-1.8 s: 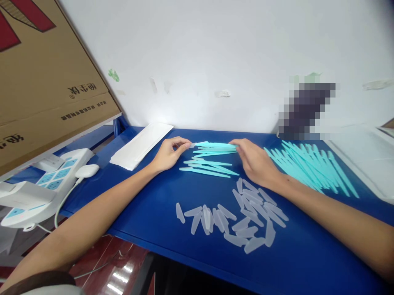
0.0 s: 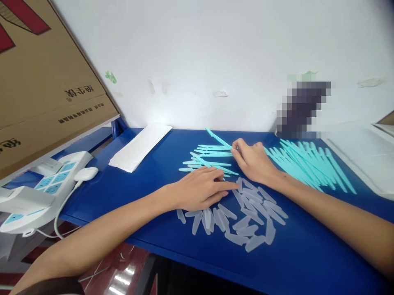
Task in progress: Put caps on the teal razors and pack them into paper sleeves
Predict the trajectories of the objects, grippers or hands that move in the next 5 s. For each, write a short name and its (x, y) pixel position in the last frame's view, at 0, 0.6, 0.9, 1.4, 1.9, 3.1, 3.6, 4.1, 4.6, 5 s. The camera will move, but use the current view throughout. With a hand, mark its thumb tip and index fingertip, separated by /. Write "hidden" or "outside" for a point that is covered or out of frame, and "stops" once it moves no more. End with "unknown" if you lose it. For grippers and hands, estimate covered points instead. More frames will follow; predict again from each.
teal razor: (220, 140) (221, 139) (218, 140) (212, 146) (211, 148) (202, 158) (204, 157) (210, 156) (213, 154) (215, 165)
teal razor: hidden hidden hidden hidden hidden (216, 147) (216, 147) (216, 147) (219, 140) (224, 135)
translucent razor cap: hidden hidden (216, 159) (188, 135) (191, 140) hidden hidden hidden hidden hidden
left hand: (228, 195)/(241, 188) (232, 202)/(237, 199) (213, 162)/(217, 159) (191, 138)/(191, 138) (190, 137)/(191, 139) (193, 153)/(196, 149) (202, 168)/(207, 154) (195, 161)/(205, 162) (196, 163)/(202, 164) (196, 164)/(201, 165)
right hand: (233, 149)/(233, 152) (236, 148)/(236, 151) (235, 148)/(237, 153) (231, 155)/(234, 159) (231, 155)/(234, 159) (231, 152)/(233, 155) (230, 156)/(226, 156) (230, 153)/(232, 158) (234, 147)/(237, 153) (237, 144)/(239, 151)

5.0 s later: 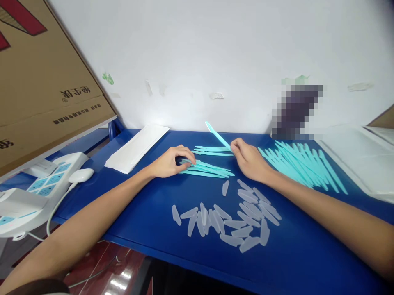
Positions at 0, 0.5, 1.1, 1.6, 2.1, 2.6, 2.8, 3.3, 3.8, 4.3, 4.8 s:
teal razor: (219, 137) (218, 137) (217, 140) (216, 141) (214, 145) (213, 145) (211, 149) (209, 160) hidden hidden hidden
translucent razor cap: (225, 188) (225, 188) (215, 186) (210, 192) (189, 149) (191, 146) (193, 151) hidden hidden hidden hidden
left hand: (192, 166)/(197, 166) (199, 168)/(204, 167) (213, 197)/(213, 195) (204, 190)/(207, 193) (187, 151)/(187, 151) (187, 148)/(187, 148) (189, 150)/(190, 151) (191, 155)/(193, 152) (195, 166)/(197, 157) (193, 160)/(196, 156) (209, 179)/(213, 177)
right hand: (232, 146)/(234, 152) (233, 145)/(235, 152) (238, 143)/(236, 146) (234, 146)/(228, 139) (236, 144)/(231, 144) (236, 145)/(230, 145) (232, 149)/(225, 150) (223, 161)/(220, 161) (221, 167)/(220, 168) (221, 162)/(216, 162) (225, 156)/(226, 159)

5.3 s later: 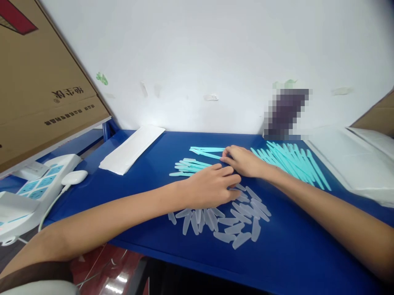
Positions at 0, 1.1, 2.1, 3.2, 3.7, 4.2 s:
teal razor: (209, 149) (212, 136) (206, 149) (205, 148) (204, 152) (202, 158)
left hand: (234, 192)/(236, 193) (229, 190)/(225, 192) (178, 154)/(183, 152) (180, 152)/(185, 150) (186, 157)/(191, 154) (182, 153)/(187, 152)
right hand: (222, 157)/(225, 161) (225, 147)/(226, 150) (227, 151)/(220, 150) (229, 149)/(221, 149) (222, 154)/(216, 154) (225, 151)/(221, 150)

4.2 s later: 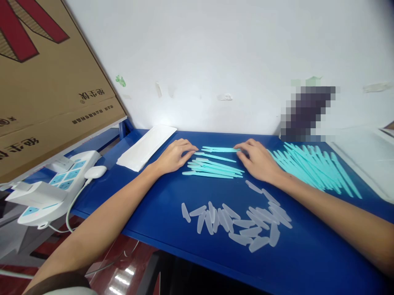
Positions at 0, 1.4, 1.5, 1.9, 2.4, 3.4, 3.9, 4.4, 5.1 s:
teal razor: (220, 148) (214, 148) (216, 149) (219, 148) (216, 148) (221, 158) hidden hidden hidden
teal razor: hidden hidden hidden hidden hidden (220, 150) (232, 134) (221, 141) (218, 149)
translucent razor cap: (254, 187) (254, 187) (254, 187) (254, 187) (254, 187) (254, 187) (221, 160) (194, 140) (203, 144)
left hand: (195, 152)/(199, 151) (193, 144)/(196, 150) (194, 146)/(197, 149) (196, 149)/(197, 150) (195, 145)/(195, 147) (216, 169)/(220, 168) (253, 186)/(250, 187) (194, 137)/(191, 138) (199, 142)/(199, 144)
right hand: (238, 151)/(234, 150) (237, 153)/(231, 153) (237, 152)/(231, 153) (238, 152)/(231, 153) (238, 152)/(231, 152) (236, 153)/(235, 154) (243, 145)/(243, 150) (239, 150)/(240, 155) (237, 153)/(237, 158)

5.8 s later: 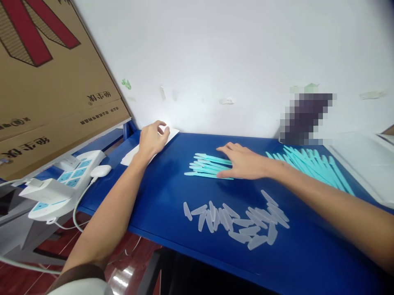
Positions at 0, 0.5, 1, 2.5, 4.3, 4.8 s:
bunch of capped teal razors: (212, 166) (206, 167) (208, 168) (207, 159) hidden hidden
white paper sleeve: (150, 146) (152, 141) (162, 126) (172, 138) outside (353, 165)
bunch of teal razors: hidden hidden (297, 169) (297, 169) (297, 169) (282, 166)
left hand: (169, 129)/(167, 127) (165, 141)/(151, 127) (158, 116)/(172, 125) (168, 128)/(182, 134) (354, 190)/(352, 176) (329, 171)/(334, 169)
right hand: (216, 175)/(216, 151) (212, 177)/(212, 172) (217, 173)/(210, 169) (210, 163)/(212, 163) outside (358, 165)/(345, 158)

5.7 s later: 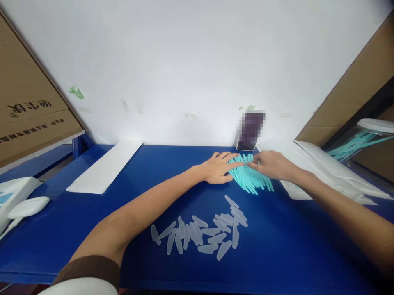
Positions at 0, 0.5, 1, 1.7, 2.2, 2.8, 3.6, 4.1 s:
bunch of teal razors: (243, 174) (243, 173) (225, 174) (206, 169) (183, 173) (192, 173) stops
left hand: (231, 177)/(244, 165) (240, 182)/(250, 172) (219, 182)/(228, 172) (180, 172)/(184, 169) (162, 161)/(162, 166) (166, 166)/(166, 170) (175, 172)/(176, 170) (175, 168)/(176, 165)
right hand: (247, 164)/(257, 170) (251, 168)/(258, 172) (243, 167)/(251, 169) (206, 178)/(209, 166) (183, 173)/(183, 173) (197, 160)/(197, 162) (215, 173)/(206, 166) (207, 169)/(206, 168)

